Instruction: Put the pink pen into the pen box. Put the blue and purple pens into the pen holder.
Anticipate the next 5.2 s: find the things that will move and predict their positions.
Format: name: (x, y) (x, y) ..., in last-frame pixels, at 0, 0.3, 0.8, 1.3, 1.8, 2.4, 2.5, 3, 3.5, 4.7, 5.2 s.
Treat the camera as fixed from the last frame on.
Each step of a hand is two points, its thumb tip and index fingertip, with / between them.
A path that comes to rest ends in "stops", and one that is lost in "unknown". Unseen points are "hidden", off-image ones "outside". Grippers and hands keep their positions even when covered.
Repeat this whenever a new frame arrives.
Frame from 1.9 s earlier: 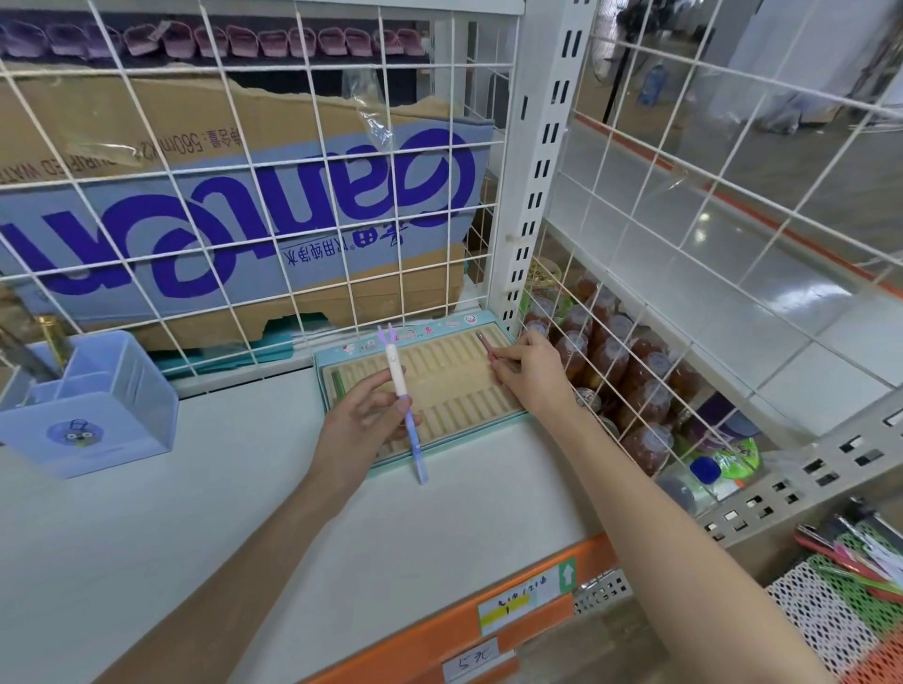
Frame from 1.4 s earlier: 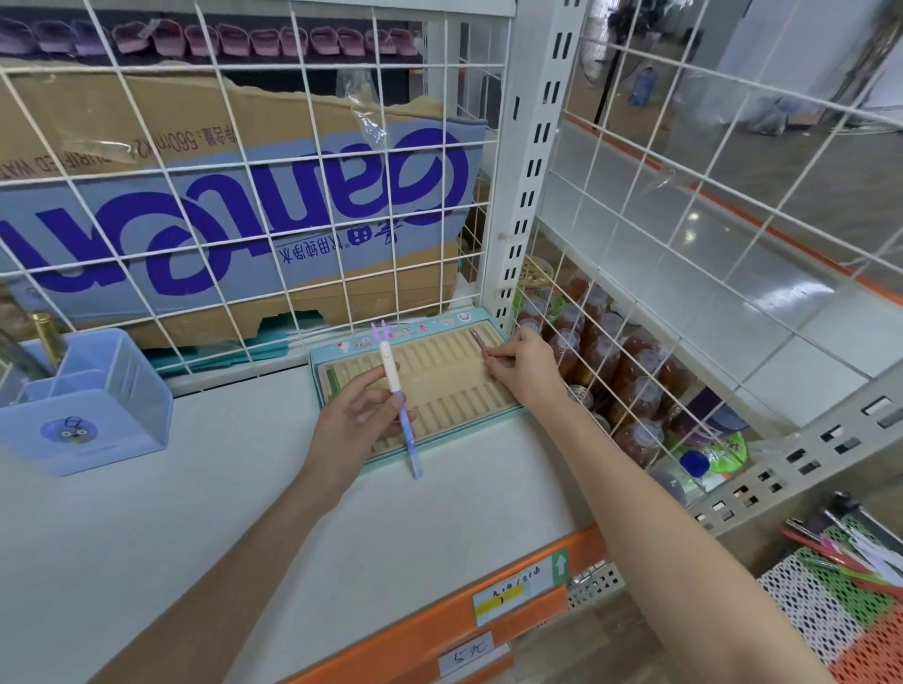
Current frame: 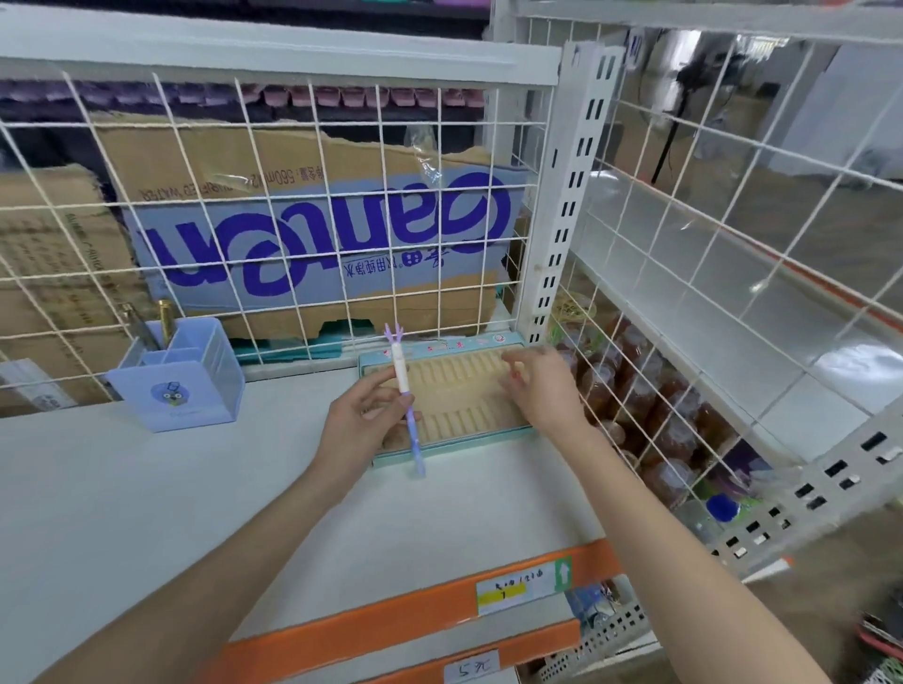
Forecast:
purple and white pen with pronged cap: (406, 401) (281, 415) outside outside outside (72, 314) (63, 326) (75, 335) (2, 347) hidden hidden
left hand: (409, 396)/(405, 369) (294, 412)/(293, 383) outside outside outside (51, 412)/(92, 376) (66, 413)/(102, 371) (87, 445)/(105, 387) outside unknown
right hand: (503, 373)/(503, 353) (296, 350)/(290, 325) outside outside outside (105, 269)/(108, 264) (100, 290)/(94, 286) (105, 326)/(117, 287) outside outside outside

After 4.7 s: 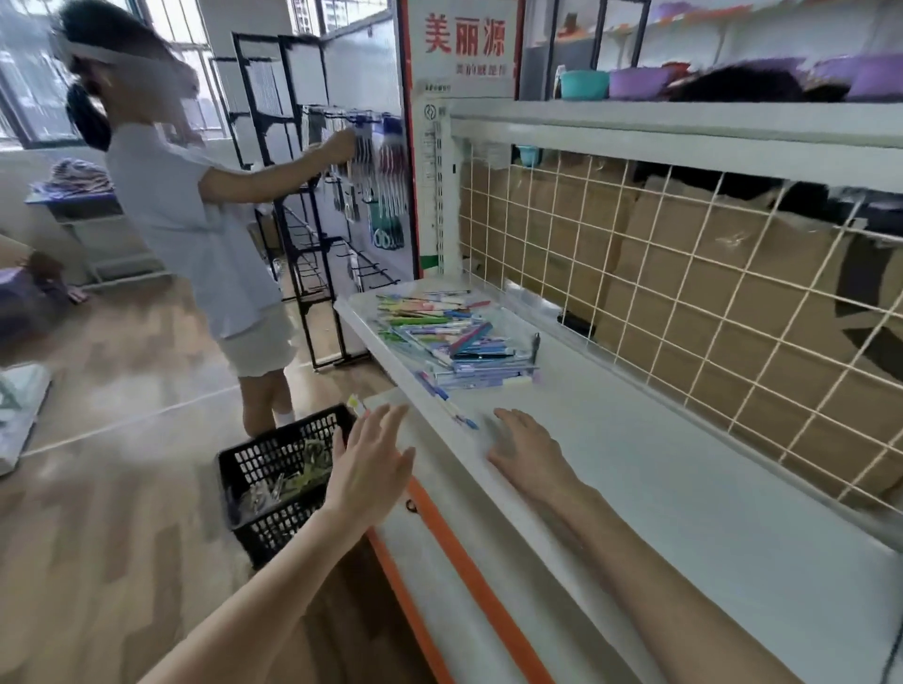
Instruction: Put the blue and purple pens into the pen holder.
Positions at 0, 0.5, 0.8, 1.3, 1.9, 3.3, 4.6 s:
blue and white pen: (446, 403) (446, 403) (460, 382) (443, 336) (425, 302) outside hidden
purple and white pen with pronged cap: (501, 382) (501, 382) (501, 382) (501, 382) (490, 405) hidden hidden
left hand: (411, 442)/(406, 397) (443, 389)/(451, 387) (463, 381)/(471, 382) (450, 338)/(462, 326) (432, 301)/(432, 290) outside unknown
right hand: (484, 448)/(495, 407) (466, 430)/(471, 421) (485, 400)/(487, 399) (518, 372)/(512, 370) (496, 389)/(524, 383) unknown

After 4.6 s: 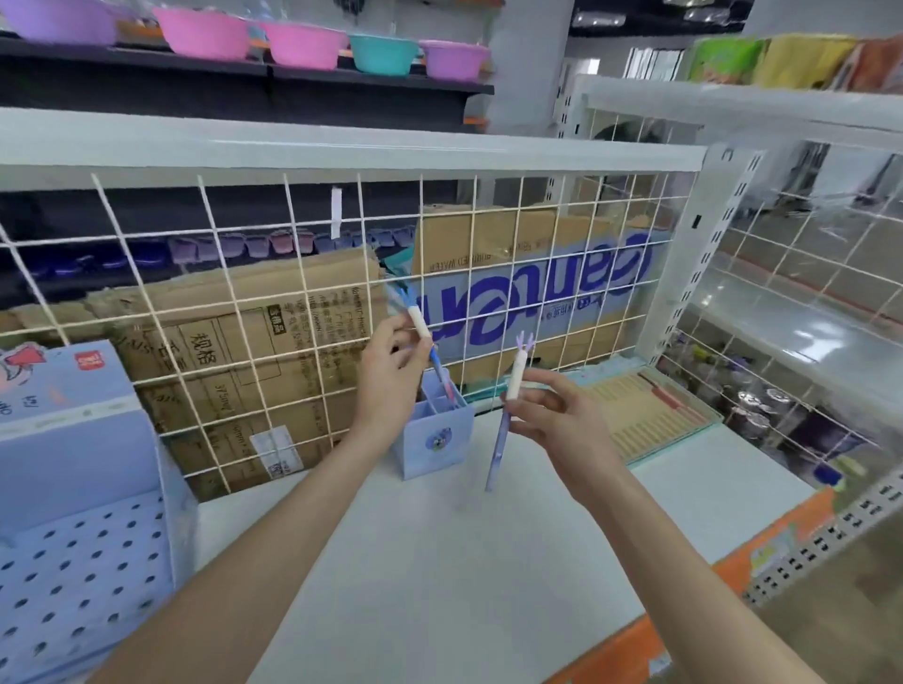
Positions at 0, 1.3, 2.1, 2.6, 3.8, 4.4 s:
blue and white pen: (430, 350) (462, 388) (462, 388) (462, 388) (462, 388) hidden
purple and white pen with pronged cap: (508, 410) (493, 393) (443, 376) (418, 399) (405, 411) hidden
left hand: (428, 338)/(424, 324) (416, 425)/(415, 397) (385, 465)/(400, 424) (397, 471)/(401, 429) outside unknown
right hand: (508, 407)/(510, 380) (488, 388)/(489, 356) (439, 388)/(434, 365) (416, 414)/(417, 412) outside/(110, 682) unknown

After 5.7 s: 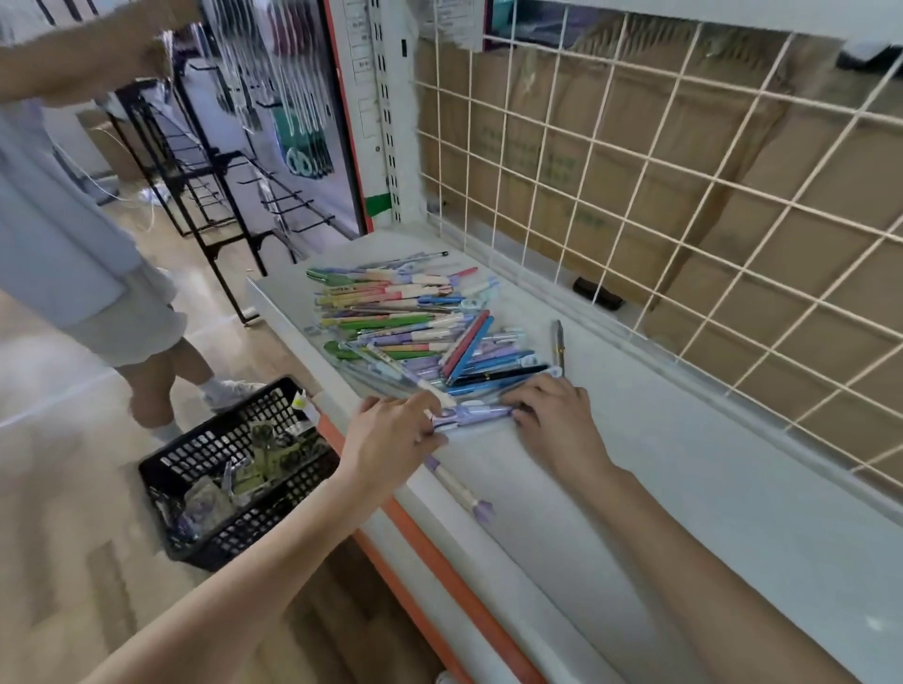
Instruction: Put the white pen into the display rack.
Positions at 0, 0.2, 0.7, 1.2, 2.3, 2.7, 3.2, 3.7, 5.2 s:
white pen with oval top: (480, 409) (480, 409) (502, 410) (526, 429) (828, 664) outside outside outside outside
white pen with oval top: (463, 419) (460, 419) (475, 403) (507, 399) (661, 571) outside outside outside outside
left hand: (451, 420)/(443, 395) (450, 420)/(448, 398) (453, 395)/(452, 382) (514, 419)/(508, 412) (679, 530)/(675, 514) outside outside outside outside
right hand: (515, 407)/(503, 396) (518, 408)/(504, 398) (527, 423)/(517, 417) (524, 448)/(530, 443) (824, 649)/(822, 619) outside outside outside outside

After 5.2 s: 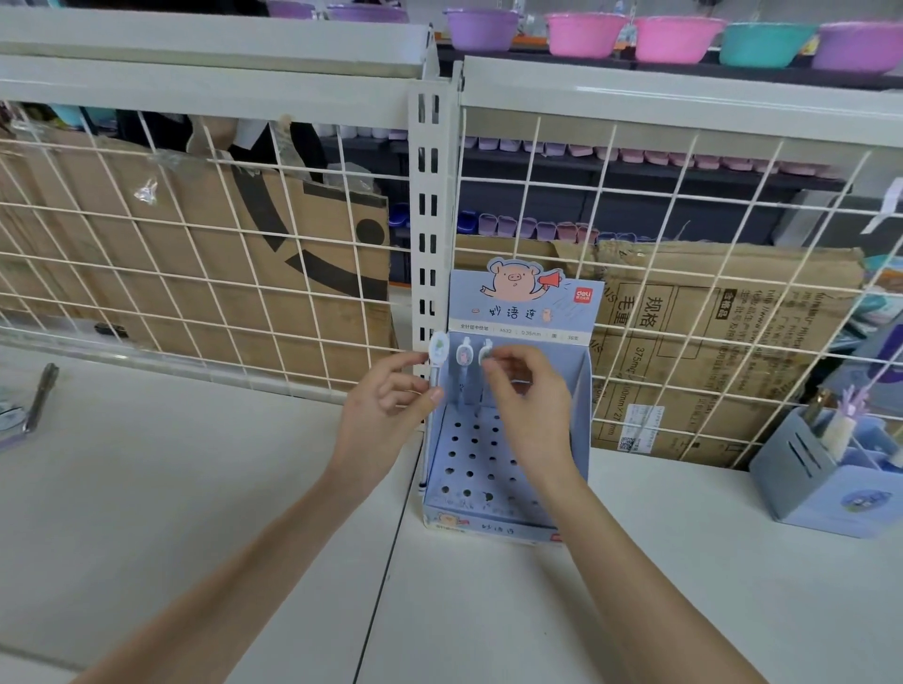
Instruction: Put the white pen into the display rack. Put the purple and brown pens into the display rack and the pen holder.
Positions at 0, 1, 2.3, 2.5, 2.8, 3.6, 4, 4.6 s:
white pen with oval top: (430, 402) (509, 366) (501, 376) (502, 377) (503, 375) (492, 380) stops
left hand: (442, 390)/(430, 355) (476, 502)/(478, 461) (478, 503)/(480, 459) (478, 502)/(480, 460) (477, 503)/(478, 460) (55, 468)/(74, 435) outside outside
right hand: (488, 360)/(490, 351) (517, 341)/(532, 315) (504, 373)/(507, 363) (504, 372)/(508, 363) (504, 373)/(509, 365) (186, 458)/(172, 430) (9, 474)/outside outside

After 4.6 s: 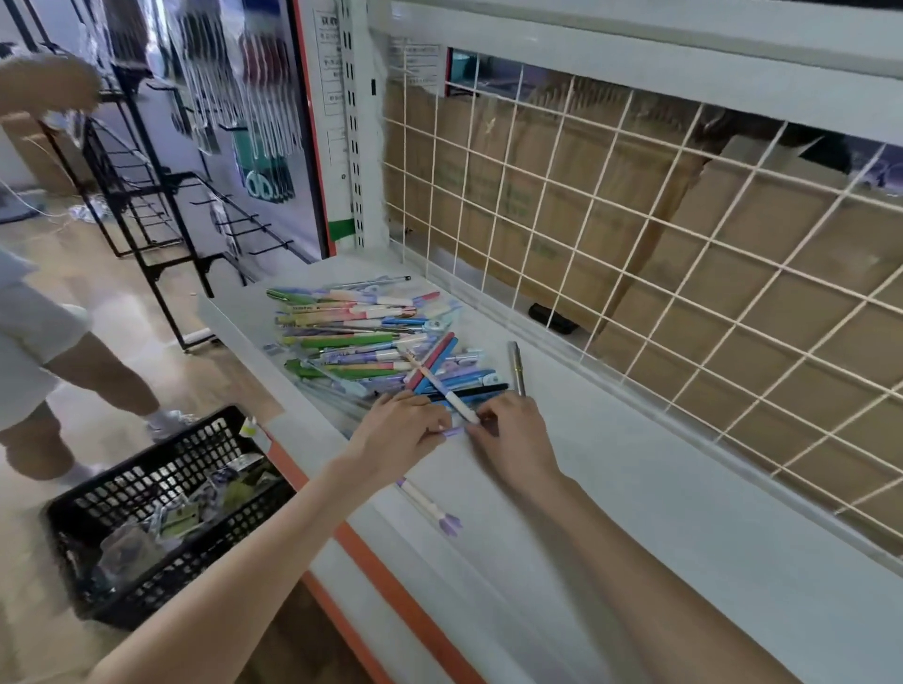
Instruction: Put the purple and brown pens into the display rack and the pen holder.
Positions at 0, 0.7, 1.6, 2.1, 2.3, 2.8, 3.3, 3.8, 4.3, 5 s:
purple pen with oval top: (451, 432) (469, 400) (874, 607) outside outside outside outside outside outside outside
brown and white pen with blue cap: (442, 389) (506, 414) outside outside hidden outside outside hidden hidden hidden
left hand: (446, 424)/(451, 414) (465, 385)/(465, 361) outside outside outside outside outside outside outside outside
right hand: (467, 422)/(476, 412) (506, 421)/(502, 421) outside outside outside outside outside outside outside outside

